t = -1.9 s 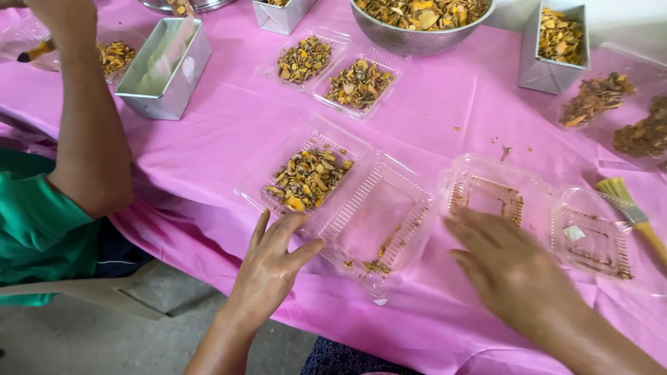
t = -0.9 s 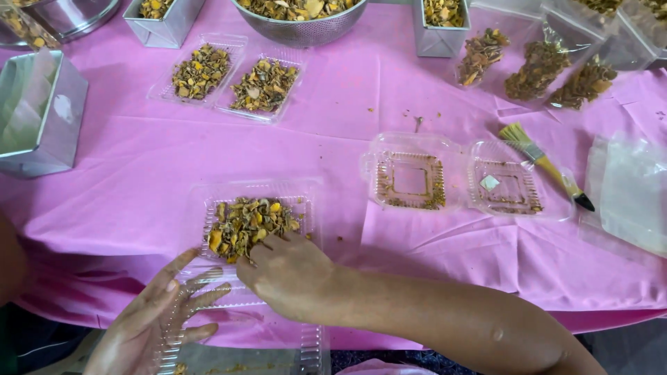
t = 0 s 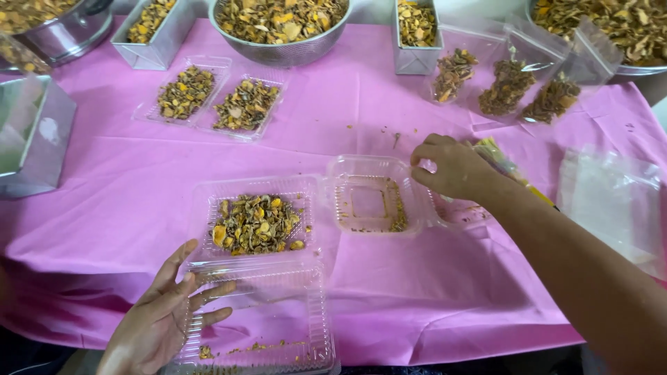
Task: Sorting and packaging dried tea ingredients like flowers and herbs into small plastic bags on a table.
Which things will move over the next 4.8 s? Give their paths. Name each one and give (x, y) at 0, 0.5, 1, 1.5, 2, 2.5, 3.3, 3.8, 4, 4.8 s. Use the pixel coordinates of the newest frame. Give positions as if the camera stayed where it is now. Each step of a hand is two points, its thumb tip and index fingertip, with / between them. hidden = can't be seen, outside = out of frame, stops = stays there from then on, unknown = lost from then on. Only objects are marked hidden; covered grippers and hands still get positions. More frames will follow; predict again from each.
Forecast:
large clear clamshell container with dried herbs: (258, 266) (235, 274) (244, 275) (242, 275) (242, 275) (247, 252) (290, 221) (344, 203) (365, 197) (366, 195)
small clear clamshell container with white sticker: (422, 195) (420, 187) (421, 176) (417, 160) (420, 162) (423, 159) (448, 159) (465, 163) (480, 150) (445, 209)
small clear clamshell with herbs in both halves: (217, 99) (217, 99) (217, 99) (217, 99) (217, 99) (217, 99) (218, 103) (232, 111) (239, 121) (239, 121)
left hand: (191, 279)/(198, 243) (164, 292)/(172, 258) (173, 294)/(178, 258) (159, 291)/(126, 259) (225, 237)/(164, 205) (193, 209)/(192, 174) (237, 173)/(249, 143) (308, 159)/(308, 145) (324, 153)/(325, 135) (285, 185)/(295, 176)
right hand: (416, 170)/(415, 168) (419, 153)/(429, 163) (422, 141)/(421, 145) (435, 130)/(429, 122) (444, 136)/(439, 133) (441, 132)/(436, 128) (465, 134)/(464, 131) (483, 128)/(488, 128) (499, 116)/(500, 110) (441, 191)/(418, 200)

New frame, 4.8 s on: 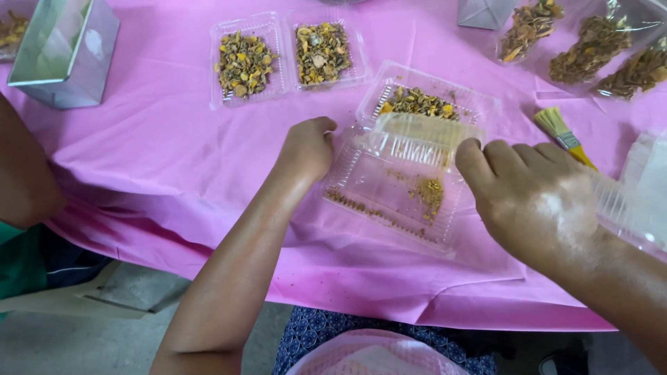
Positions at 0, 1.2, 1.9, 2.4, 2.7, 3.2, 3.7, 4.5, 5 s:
large clear clamshell container with dried herbs: (409, 154) (373, 183) (314, 183) (321, 164) (305, 173) stops
small clear clamshell container with white sticker: (516, 167) (542, 131) (505, 138) (533, 125) (540, 151) outside (458, 368) (473, 310) (474, 311)
yellow-handled brush: (575, 149) (575, 149) (575, 149) (575, 149) (575, 149) (575, 149) (576, 155) (515, 205) (563, 221)
left hand: (325, 133)/(334, 126) (305, 175)/(310, 174) (246, 188)/(251, 168) (247, 170)/(253, 153) (241, 179)/(225, 149) (343, 337)/(417, 328) outside/(408, 318) (461, 350)/(444, 300) (459, 346)/(445, 299)
right hand: (509, 149)/(479, 157) (594, 79)/(582, 75) (533, 95)/(529, 95) (569, 73)/(566, 77) (580, 103)/(574, 99) (477, 314)/(462, 304) (574, 171)/(580, 172) (552, 230)/(532, 224) (591, 249)/(588, 247)

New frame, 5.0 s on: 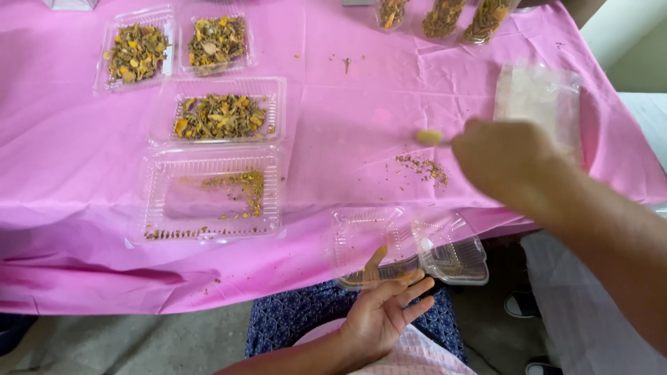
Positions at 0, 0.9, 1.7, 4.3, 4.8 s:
small clear clamshell container with white sticker: (412, 248) (412, 247) (419, 248) hidden (365, 252)
yellow-handled brush: (456, 143) (407, 132) (476, 188) (379, 58) (378, 63)
right hand: (478, 156)/(478, 157) (438, 151)/(428, 151) (525, 206)/(508, 202) (398, 51)/(400, 64) (396, 47)/(380, 65)

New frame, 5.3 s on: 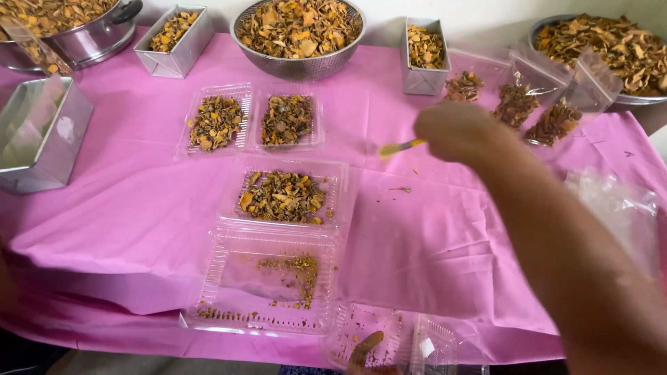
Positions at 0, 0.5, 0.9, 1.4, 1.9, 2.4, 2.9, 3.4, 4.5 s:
small clear clamshell container with white sticker: (409, 341) (412, 343) (410, 348) (411, 352) (416, 352) (413, 354) (413, 355) (410, 346) (410, 359)
yellow-handled brush: (419, 142) (418, 149) (427, 164) (409, 197) (450, 159) (454, 179) (425, 193) (464, 220) (447, 225)
left hand: (380, 342)/(374, 343) (380, 367)/(382, 341) outside/(378, 335) outside/(383, 335) outside/(386, 334) outside/(385, 339) outside/(384, 339) outside/(381, 348) outside/(366, 332)
right hand: (438, 139)/(430, 148) (440, 146)/(416, 147) (460, 157)/(441, 167) (443, 194)/(403, 202) (475, 164)/(464, 165) (477, 194)/(455, 186) (458, 206)/(420, 191) (492, 243)/(459, 220) (478, 248)/(447, 224)

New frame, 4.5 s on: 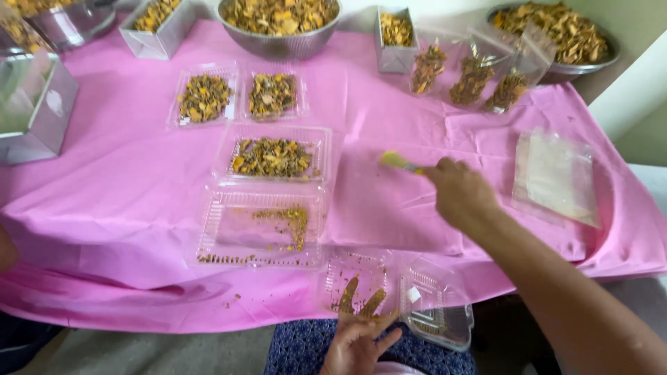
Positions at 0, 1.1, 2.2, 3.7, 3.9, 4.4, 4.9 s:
small clear clamshell container with white sticker: (396, 294) (391, 293) (358, 296) (395, 340) (399, 336) (423, 332) (316, 196)
yellow-handled brush: (422, 171) (418, 280) (375, 257) (464, 194) stops
left hand: (373, 324)/(355, 279) (365, 326)/(346, 283) (332, 332)/(336, 331) outside/(358, 359) outside outside/(375, 313) (183, 355)/(195, 313)
right hand: (449, 188)/(422, 172) (464, 295)/(430, 271) (418, 266)/(376, 248) (478, 212)/(464, 191) (467, 237)/(465, 202) (446, 328)/(418, 304) (336, 177)/(308, 166)

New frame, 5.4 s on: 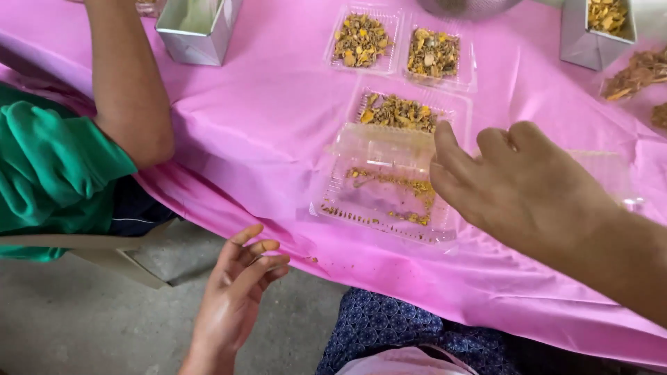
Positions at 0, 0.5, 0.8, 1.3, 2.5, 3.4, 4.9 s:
large clear clamshell container with dried herbs: (391, 156) (391, 156) (396, 153) (364, 110) (390, 139) stops
small clear clamshell container with white sticker: (479, 172) (480, 180) (539, 128) (573, 155) (593, 189) (481, 353) (487, 328)
yellow-handled brush: (647, 254) (647, 254) (647, 254) (647, 254) (647, 254) (647, 254) (581, 241)
left hand: (266, 261)/(261, 231) (336, 206)/(314, 183) (336, 199)/(324, 174) (310, 146)/(291, 134) (323, 258)/(322, 225) (456, 370)/(436, 310) (466, 348)/(432, 286)
right hand: (515, 173)/(444, 161) (508, 161)/(455, 150) (602, 117)/(568, 69) (606, 167)/(595, 144) (637, 212)/(622, 179) (519, 346)/(480, 321) (608, 262)/(578, 231)

